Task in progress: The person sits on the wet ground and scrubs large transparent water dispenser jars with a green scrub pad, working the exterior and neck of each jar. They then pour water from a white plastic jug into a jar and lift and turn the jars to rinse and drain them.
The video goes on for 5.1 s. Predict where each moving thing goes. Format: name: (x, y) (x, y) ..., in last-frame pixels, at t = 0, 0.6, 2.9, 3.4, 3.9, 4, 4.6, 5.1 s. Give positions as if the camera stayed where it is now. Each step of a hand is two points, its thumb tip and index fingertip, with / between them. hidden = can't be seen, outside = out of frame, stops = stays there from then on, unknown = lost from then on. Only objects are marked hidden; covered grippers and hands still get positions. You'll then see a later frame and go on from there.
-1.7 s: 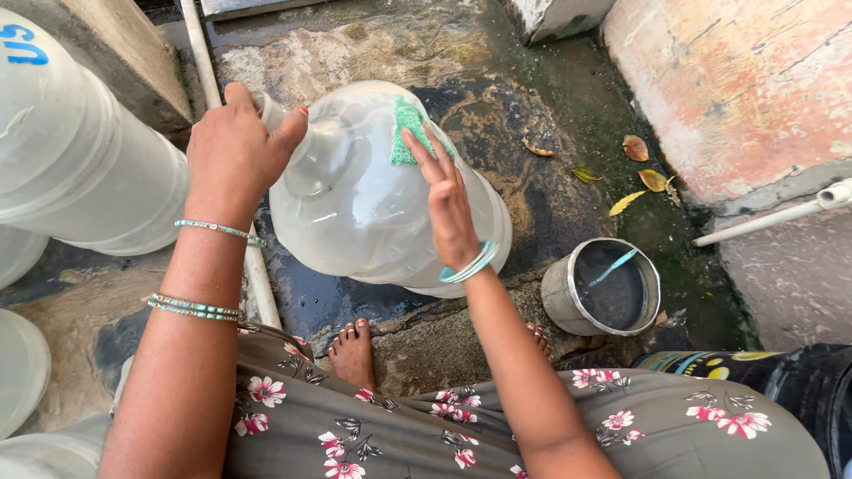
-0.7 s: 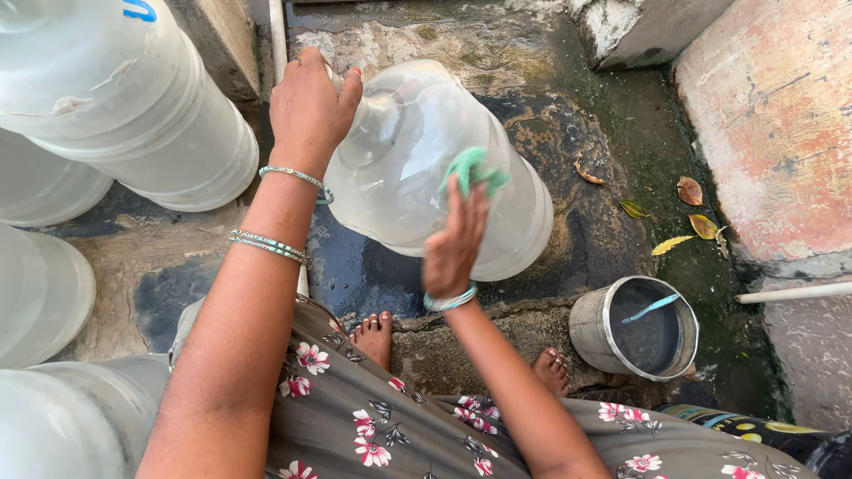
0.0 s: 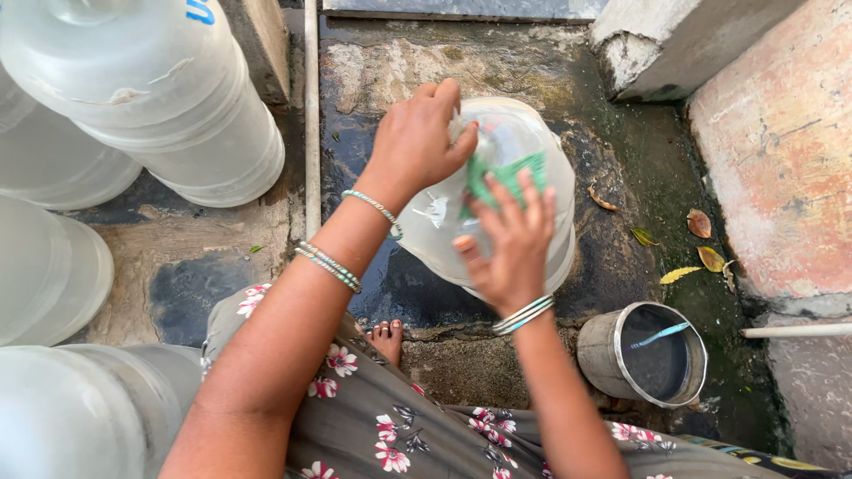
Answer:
large transparent water jar: (493, 197) (496, 226) hidden hidden (469, 201) (473, 194) (439, 197) (471, 212)
green scrub pad: (506, 182) (574, 164) (569, 283) (557, 222) (556, 338) (554, 338) (541, 341) (541, 341)
left hand: (474, 126)/(451, 110) (520, 170)/(499, 132) unknown
right hand: (459, 235)/(465, 200) (531, 200)/(543, 166) (609, 239)/(605, 235) (502, 261)/(540, 222) (557, 282)/(556, 302) (547, 276)/(559, 291) outside outside

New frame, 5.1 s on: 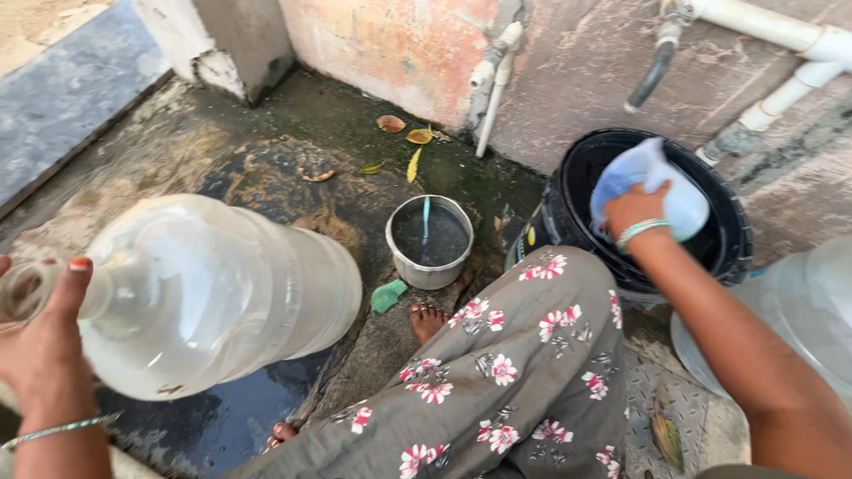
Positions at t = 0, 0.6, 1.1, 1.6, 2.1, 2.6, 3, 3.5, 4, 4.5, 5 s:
large transparent water jar: (213, 295) (199, 301) (196, 302) (194, 304) (196, 301) (194, 295) (193, 291) (192, 293) (188, 295) outside (268, 270)
white plastic jug: (650, 193) (645, 101) (242, 143) (149, 141) (115, 140) (213, 114) (610, 135) (636, 168) (595, 196) stops
left hand: (78, 275)/(24, 271) (164, 232)/(107, 213) (166, 229)/(105, 198) (164, 231)/(116, 210) (162, 230)/(114, 213) (170, 236)/(111, 213) (176, 285)/(105, 251) (123, 356)/(73, 340) (108, 392)/(72, 391) outside (58, 298)/(13, 331)
right hand: (610, 221)/(623, 213) (643, 84)/(638, 84) (251, 180)/(270, 134) (155, 213)/(147, 154) (126, 233)/(112, 181) (216, 204)/(222, 161) (544, 168)/(579, 145) (563, 216)/(597, 195) (64, 264)/(104, 200) outside (389, 163)/(405, 211)

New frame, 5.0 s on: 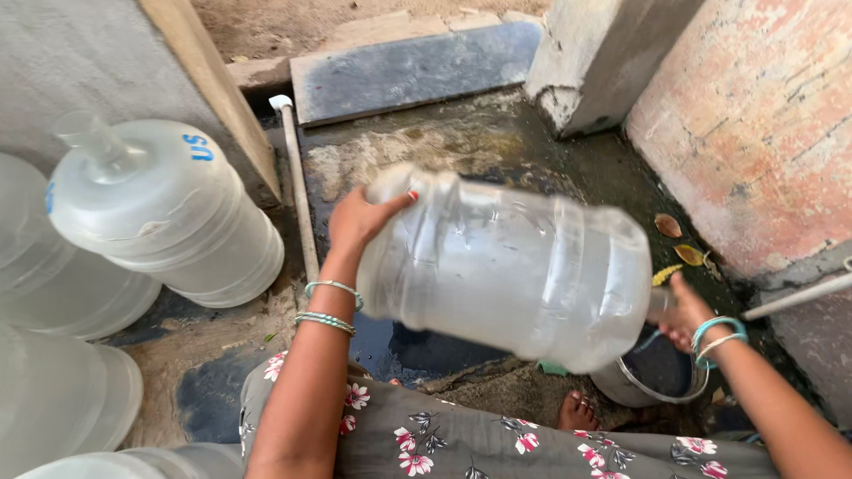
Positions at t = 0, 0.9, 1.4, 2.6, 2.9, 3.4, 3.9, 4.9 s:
large transparent water jar: (503, 270) (551, 243) (564, 218) (532, 265) (555, 210) (515, 256) (528, 241) (559, 234)
left hand: (413, 201)/(371, 198) (482, 183)/(449, 148) (447, 165)/(423, 150) (437, 199)/(396, 198) (368, 137)/(360, 117) (428, 190)/(401, 191) (437, 180)/(413, 164) (470, 183)/(436, 170)
right hand: (670, 266)/(643, 313) (720, 301)/(687, 310) (774, 267)/(734, 255) (745, 276)/(709, 312) (803, 233)/(764, 220) (698, 278)/(666, 300) (709, 273)/(682, 276) (774, 273)/(733, 286)

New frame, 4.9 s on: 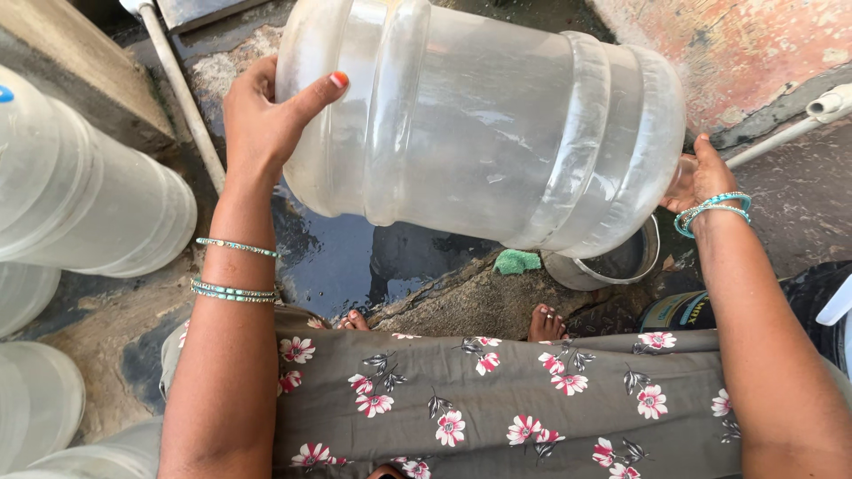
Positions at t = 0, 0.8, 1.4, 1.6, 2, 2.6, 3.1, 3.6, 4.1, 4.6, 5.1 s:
large transparent water jar: (482, 126) (479, 139) (474, 146) (473, 148) (474, 154) (467, 150) (499, 86) (459, 149) (457, 153) (457, 157) (472, 129)
left hand: (340, 82)/(303, 70) (347, 75)/(309, 82) (342, 84)/(303, 90) (343, 89)/(305, 94) (352, 96)/(308, 101) (333, 89)/(296, 95) (280, 70)/(290, 60) (314, 97)/(283, 98) (311, 99)/(284, 108) (312, 101)/(282, 111) (312, 93)/(273, 74)
right hand: (706, 132)/(666, 153) (691, 146)/(664, 170) (681, 142)/(659, 175) (680, 141)/(659, 175) (675, 147)/(658, 180) (688, 143)/(661, 174) (780, 94)/(735, 115) (659, 142)/(629, 172) (664, 136)/(636, 169) (662, 136)/(639, 167) (703, 112)/(660, 139)

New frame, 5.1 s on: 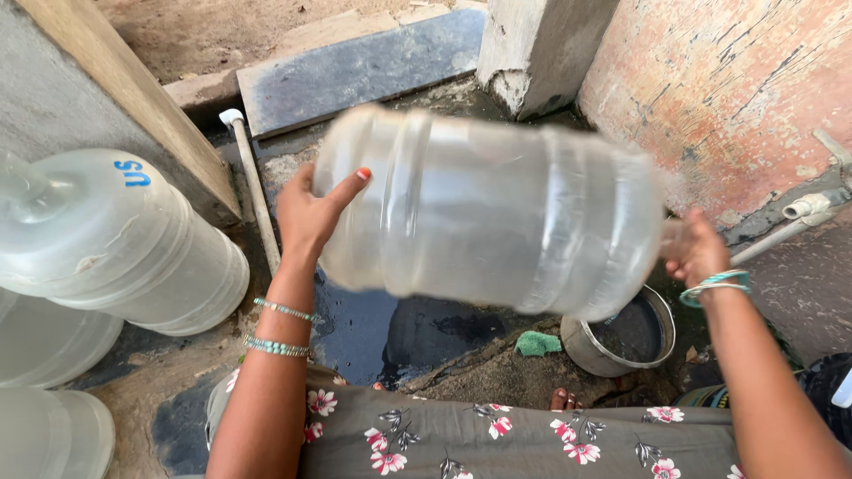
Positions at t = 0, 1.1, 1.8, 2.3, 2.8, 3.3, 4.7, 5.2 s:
large transparent water jar: (490, 213) (515, 163) (528, 145) (505, 252) (523, 202) (500, 212) (466, 243) (501, 185)
left hand: (363, 179)/(334, 165) (305, 153)/(315, 156) (254, 183)/(295, 139) (391, 206)/(362, 204) (370, 183)/(337, 161) (369, 198)/(343, 168) (346, 185)/(323, 191) (282, 166)/(262, 136)
right hand: (696, 207)/(661, 230) (776, 185)/(738, 190) (822, 185)/(787, 178) (679, 229)/(663, 251) (773, 188)/(732, 204) (712, 198)/(663, 227) (656, 230)/(623, 259) (749, 194)/(718, 166)

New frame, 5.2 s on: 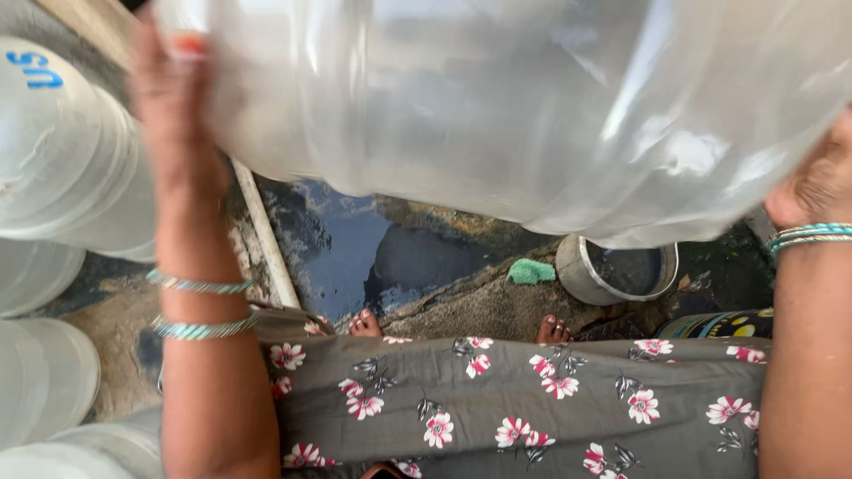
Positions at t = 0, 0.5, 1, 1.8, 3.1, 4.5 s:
large transparent water jar: (506, 93) (491, 149) (483, 151) (463, 154) (472, 137) (472, 157)
right hand: (808, 111)/(776, 73) (705, 148)/(676, 148) (699, 142)/(671, 146) (692, 142)/(664, 165) (708, 133)/(660, 158) (672, 155)/(656, 172)

